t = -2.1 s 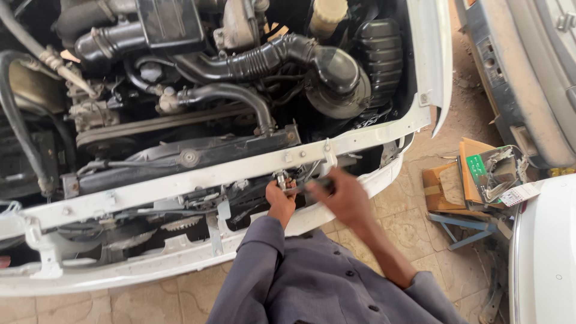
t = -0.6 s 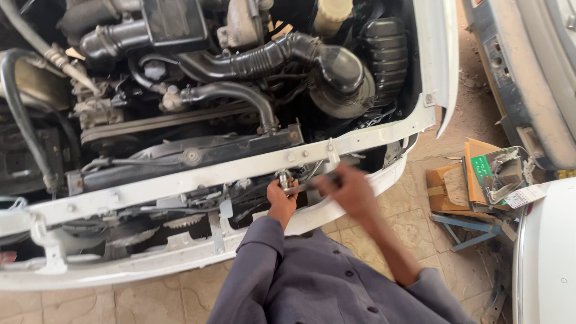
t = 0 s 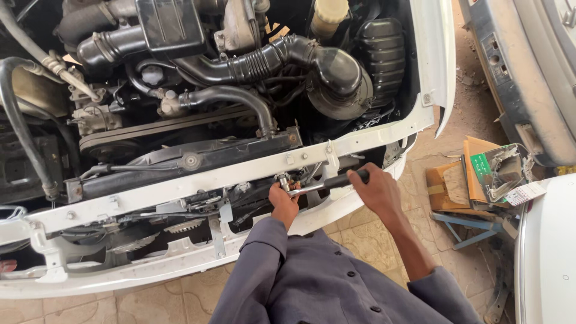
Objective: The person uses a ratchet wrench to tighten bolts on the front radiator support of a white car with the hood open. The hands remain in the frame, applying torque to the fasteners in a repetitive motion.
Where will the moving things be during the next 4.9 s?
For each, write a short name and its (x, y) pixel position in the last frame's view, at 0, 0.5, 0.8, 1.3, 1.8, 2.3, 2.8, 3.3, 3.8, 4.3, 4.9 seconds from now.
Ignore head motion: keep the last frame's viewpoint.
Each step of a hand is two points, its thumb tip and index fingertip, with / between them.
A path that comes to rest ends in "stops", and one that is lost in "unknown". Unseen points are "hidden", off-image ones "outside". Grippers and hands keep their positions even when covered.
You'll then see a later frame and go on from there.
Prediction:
ratchet wrench with black handle: (326, 184) (327, 184) (308, 191) (317, 186) (315, 183) (311, 186) (315, 187) (321, 184) (323, 185) (322, 184) (309, 193)
right hand: (343, 172)/(354, 178) (348, 170)/(357, 178) (311, 194)/(326, 191) (319, 180)/(334, 182) (316, 185)/(328, 183) (322, 180)/(330, 183) (323, 183)/(335, 186) (338, 179)/(345, 182) (342, 177)/(352, 180) (341, 175)/(354, 180) (312, 199)/(324, 196)

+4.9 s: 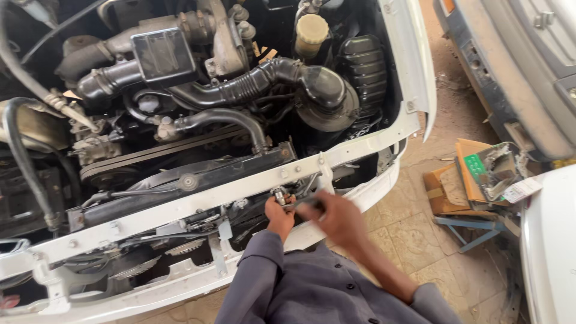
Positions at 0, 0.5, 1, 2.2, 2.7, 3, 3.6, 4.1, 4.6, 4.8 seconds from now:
ratchet wrench with black handle: (303, 205) (303, 205) (302, 204) (312, 198) (305, 207) (317, 194) (308, 203) (302, 208) (307, 202) (316, 193)
right hand: (302, 209)/(315, 206) (299, 216)/(313, 210) (302, 210)/(320, 209) (323, 191)/(335, 195) (307, 210)/(322, 208) (331, 185)/(340, 190) (310, 206)/(328, 206) (300, 217)/(316, 213) (307, 205)/(321, 202) (333, 182)/(342, 187)

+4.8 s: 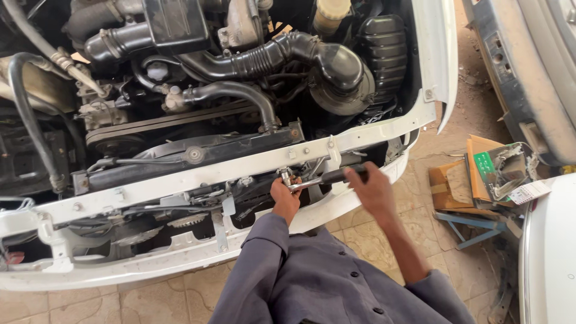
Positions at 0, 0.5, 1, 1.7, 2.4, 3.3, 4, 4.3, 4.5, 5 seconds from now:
ratchet wrench with black handle: (324, 179) (324, 176) (323, 179) (321, 177) (314, 185) (316, 183) (324, 180) (322, 177) (324, 180) (312, 190)
right hand: (345, 168)/(353, 174) (341, 165)/(346, 167) (336, 171)/(348, 178) (330, 169)/(337, 171) (325, 187)/(339, 186) (327, 186)/(340, 185) (344, 168)/(354, 176) (336, 167)/(346, 174) (336, 169)/(348, 168) (314, 192)/(327, 187)

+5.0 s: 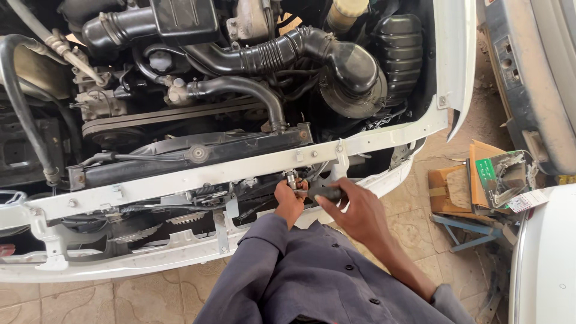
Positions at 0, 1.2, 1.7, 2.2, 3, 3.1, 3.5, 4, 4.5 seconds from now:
ratchet wrench with black handle: (317, 193) (333, 182) (327, 186) (321, 194) (320, 194) (320, 196) (316, 195) (327, 192) (334, 181)
right hand: (323, 197)/(335, 192) (359, 168)/(360, 172) (340, 186)/(348, 186) (333, 193)/(349, 196) (331, 196)/(345, 197) (332, 200)/(342, 195) (323, 201)/(339, 198) (340, 192)/(349, 190) (358, 169)/(364, 175)

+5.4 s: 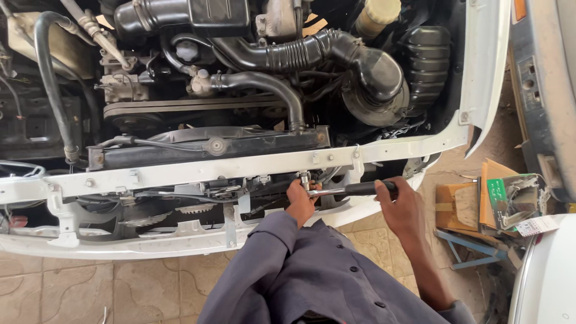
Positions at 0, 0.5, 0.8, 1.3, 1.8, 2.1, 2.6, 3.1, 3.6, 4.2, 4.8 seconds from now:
ratchet wrench with black handle: (348, 190) (339, 195) (349, 189) (345, 193) (337, 200) (344, 195) (339, 198) (346, 191) (340, 197) (343, 194) (338, 197)
right hand: (376, 180)/(380, 184) (358, 197)/(365, 198) (380, 180)/(384, 186) (370, 191)/(377, 196) (358, 205)/(367, 205) (370, 196)/(378, 201) (362, 202)/(368, 204) (377, 182)/(382, 187) (363, 194)/(370, 196) (362, 193)/(374, 195) (357, 201)/(366, 199)

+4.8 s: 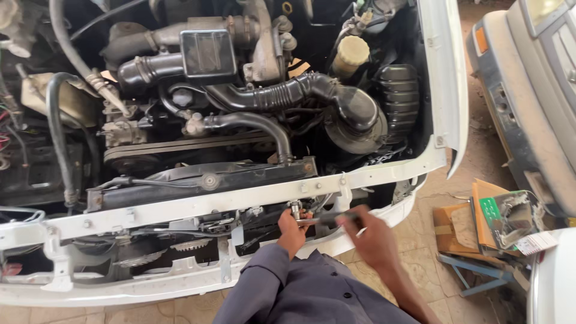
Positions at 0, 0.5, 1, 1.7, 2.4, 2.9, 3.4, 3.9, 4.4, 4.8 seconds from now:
right hand: (340, 219)/(349, 218) (348, 216)/(354, 212) (341, 231)/(346, 222) (365, 207)/(363, 212) (339, 226)/(349, 228) (357, 208)/(360, 215) (343, 216)/(351, 219) (339, 222)/(350, 224) (353, 209)/(355, 213) (352, 205)/(355, 210)

